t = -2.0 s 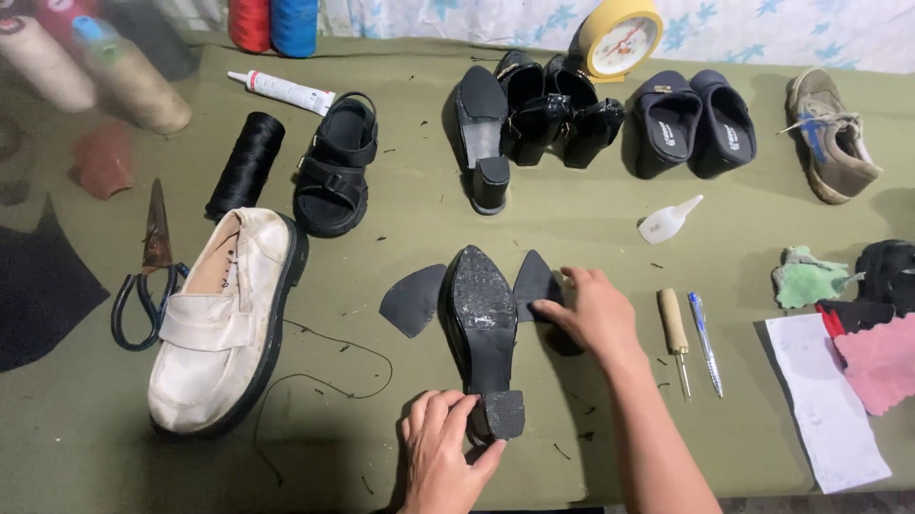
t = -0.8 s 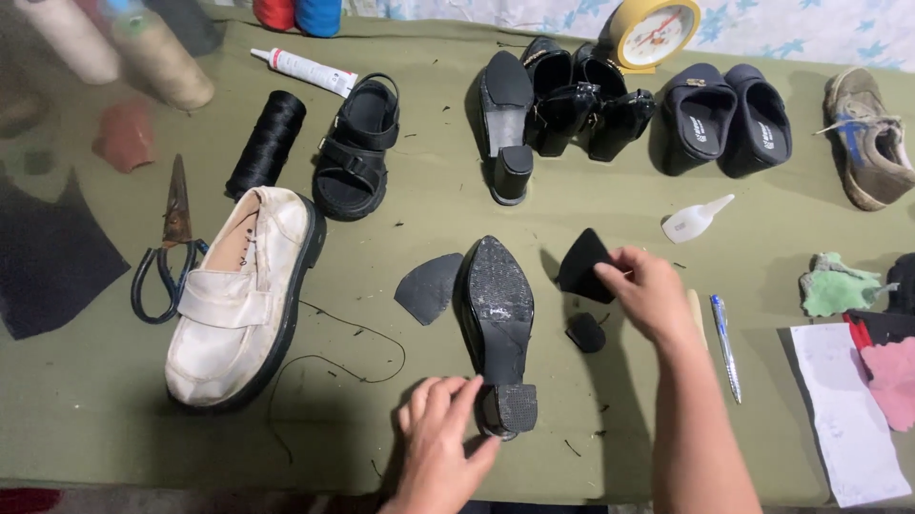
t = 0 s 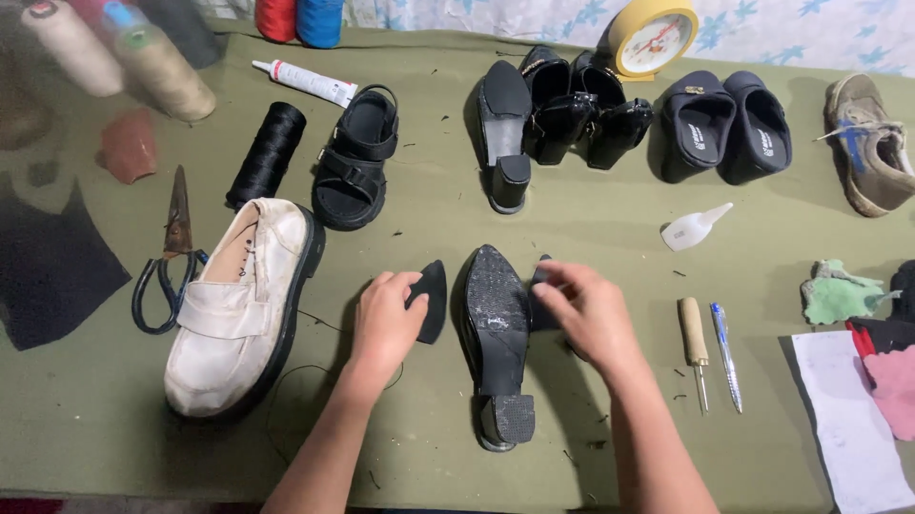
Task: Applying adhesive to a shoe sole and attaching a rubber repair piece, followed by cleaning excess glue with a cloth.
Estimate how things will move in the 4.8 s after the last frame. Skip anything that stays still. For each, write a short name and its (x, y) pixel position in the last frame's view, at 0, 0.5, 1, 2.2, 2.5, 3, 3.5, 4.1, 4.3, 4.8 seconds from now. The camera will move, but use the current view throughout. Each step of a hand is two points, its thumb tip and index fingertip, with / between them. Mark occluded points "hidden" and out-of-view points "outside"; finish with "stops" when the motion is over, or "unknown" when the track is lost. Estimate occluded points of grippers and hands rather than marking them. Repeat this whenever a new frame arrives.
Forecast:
black pointed rubber sole piece: (429, 300) (500, 281) (496, 287) stops
black pointed rubber sole piece: (542, 293) (547, 279) (552, 265) (557, 291) (560, 296) (545, 298) stops
wooden-handled awl: (695, 343) (695, 343) (695, 343) (695, 343) (695, 343) (701, 341) (706, 339) (613, 339) (614, 334) (536, 320)
left hand: (423, 298)/(414, 277) (486, 280)/(476, 259) (474, 294)/(474, 275) (532, 469)/(486, 387) (521, 459)/(487, 395) (513, 450)/(480, 410) stops
right hand: (540, 287)/(547, 263) (522, 291)/(523, 259) (520, 296)/(520, 273) (541, 320)/(579, 279) (541, 323)/(579, 286) (628, 320)/(655, 292) (692, 351)/(707, 337) (615, 341)/(605, 306) (595, 344)/(599, 293) (528, 316)/(529, 306)

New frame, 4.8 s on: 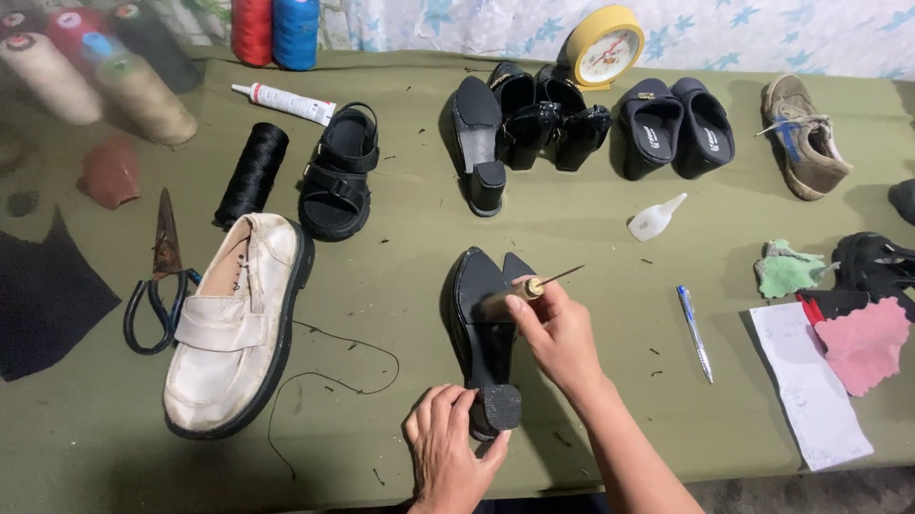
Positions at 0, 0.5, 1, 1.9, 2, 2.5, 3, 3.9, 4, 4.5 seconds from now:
wooden-handled awl: (523, 291) (507, 289) (524, 255) (531, 266) (535, 267) (522, 266) (517, 268) (557, 259) (580, 262) (591, 276)
left hand: (505, 431)/(476, 399) (508, 429)/(475, 395) (506, 429)/(476, 394) (505, 431)/(476, 394) (504, 434)/(476, 393) (482, 331)/(475, 301) (479, 309)/(475, 295) (470, 282)/(478, 262) (473, 285)/(480, 268) (506, 277)/(508, 267)
right hand: (514, 300)/(514, 292) (493, 296)/(520, 306) (511, 260)/(519, 256) (524, 271)/(529, 252) (531, 269)/(537, 244) (517, 271)/(519, 245) (513, 272)/(518, 243) (548, 268)/(561, 228) (577, 265)/(592, 230) (592, 277)/(605, 241)

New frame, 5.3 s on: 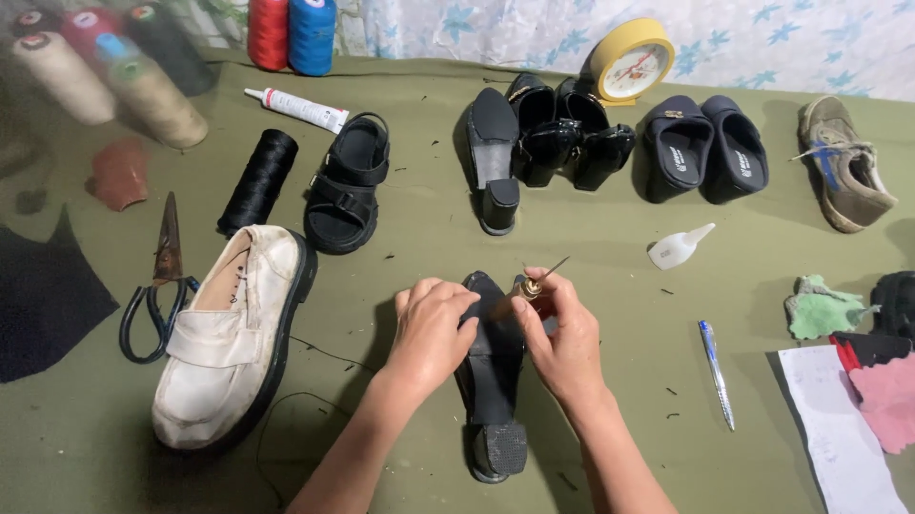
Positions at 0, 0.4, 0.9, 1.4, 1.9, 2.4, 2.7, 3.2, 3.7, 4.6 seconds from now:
wooden-handled awl: (523, 293) (506, 278) (524, 281) (627, 350) (616, 372) stops
green cloth: (823, 308) (823, 308) (823, 308) (823, 308) (823, 308) (810, 305) (802, 296) (516, 327) (444, 304) (450, 305)
left hand: (472, 321)/(475, 301) (471, 334)/(476, 318) (442, 359)/(477, 347) (458, 427)/(460, 385) (507, 482)/(480, 417) (508, 481)/(481, 420) (511, 474)/(485, 420) (469, 481)/(469, 417) (446, 331)/(448, 318) (452, 321)/(443, 276)
right hand: (515, 301)/(529, 270) (504, 289)/(514, 262) (523, 284)/(535, 263) (619, 345)/(627, 322) (708, 343)/(723, 333) (809, 313)/(841, 287) (832, 302)/(828, 298) (543, 304)/(532, 305) (466, 310)/(467, 302) (519, 408)/(535, 338)

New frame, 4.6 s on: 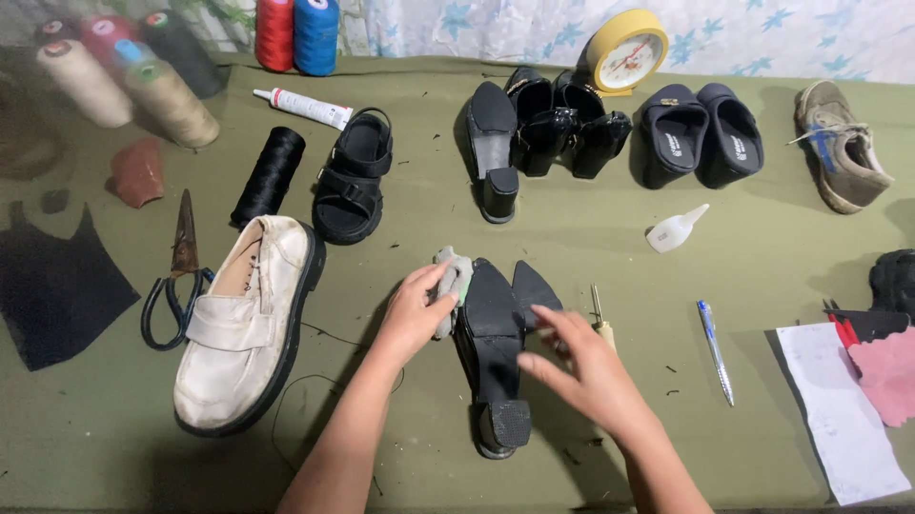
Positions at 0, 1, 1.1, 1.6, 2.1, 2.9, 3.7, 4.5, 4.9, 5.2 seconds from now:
green cloth: (452, 286) (458, 383) (451, 370) (454, 345) (498, 352) (454, 360) (567, 279) (549, 280) (510, 275) (492, 279)
left hand: (453, 299)/(444, 258) (437, 373)/(460, 349) (430, 382)/(461, 380) (431, 357)/(459, 345) (480, 370)/(493, 379) (413, 367)/(452, 360) (476, 349)/(486, 324) (466, 357)/(498, 313) (437, 352)/(479, 321) (425, 357)/(471, 322)
right hand: (517, 376)/(532, 312) (488, 308)/(482, 298) (488, 308)/(484, 299) (492, 312)/(489, 296) (498, 306)/(491, 301) (501, 306)/(497, 301) (572, 287)/(568, 247) (557, 289)/(554, 270) (525, 281)/(514, 264) (506, 288)/(499, 271)

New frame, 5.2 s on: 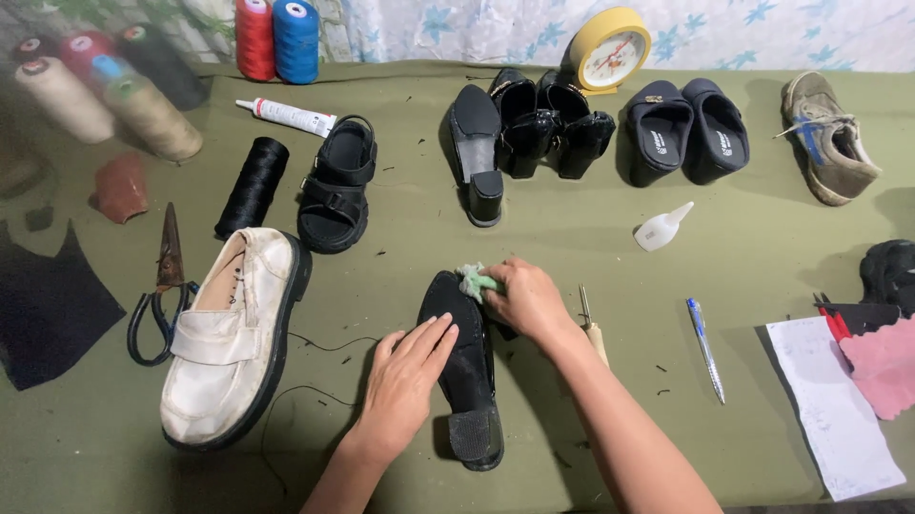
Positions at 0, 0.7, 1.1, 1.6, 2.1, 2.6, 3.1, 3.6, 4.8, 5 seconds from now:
green cloth: (476, 283) (507, 369) (498, 413) (512, 399) (485, 374) (514, 357) (469, 365) (550, 386) (512, 412) (502, 432)
left hand: (407, 364)/(452, 328) (399, 378)/(446, 334) (405, 368)/(449, 334) (437, 353)/(460, 332) (442, 340)/(458, 333) (449, 329)/(461, 337) (441, 326)/(460, 333) (422, 336)/(465, 328) (483, 469)/(458, 425) (484, 467)/(457, 425)
right hand: (490, 292)/(483, 274) (512, 379)/(502, 376) (510, 410)/(493, 394) (523, 415)/(514, 400) (504, 406)/(487, 392) (537, 387)/(519, 369) (498, 385)/(475, 381) (569, 407)/(543, 381) (524, 421)/(513, 400) (522, 445)/(507, 424)

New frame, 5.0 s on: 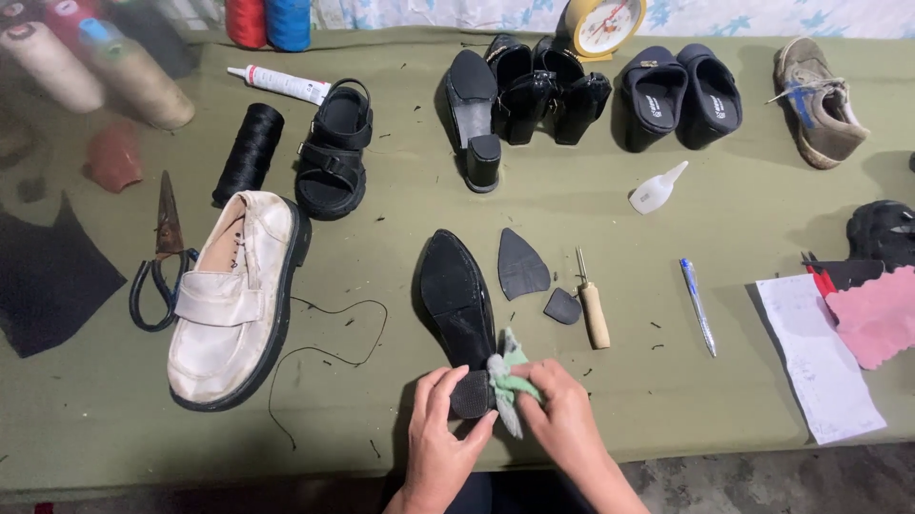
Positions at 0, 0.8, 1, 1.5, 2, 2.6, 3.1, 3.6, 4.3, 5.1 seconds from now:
black pointed block-heel shoe: (462, 326) (455, 320) (452, 321) (456, 318) (457, 323) (460, 330) (463, 337) (468, 348) (464, 326) (450, 316)
green cloth: (508, 380) (519, 265) (470, 227) (498, 301) (512, 317) (523, 290) (402, 231) (406, 254) (490, 175) (471, 220)
left hand: (491, 410)/(465, 370) (481, 412)/(454, 371) (481, 410)/(454, 370) (484, 409)/(456, 370) (485, 412)/(458, 371) (491, 415)/(458, 368) (502, 410)/(466, 369) (506, 404)/(475, 364) (487, 410)/(454, 372) (469, 409)/(442, 364)
right hand: (527, 391)/(512, 372) (532, 288)/(524, 264) (487, 244)/(473, 220) (508, 318)/(500, 304) (515, 332)/(516, 309) (543, 319)/(529, 294) (430, 249)/(420, 254) (410, 299)/(427, 303) (526, 202)/(494, 186) (488, 245)/(470, 223)

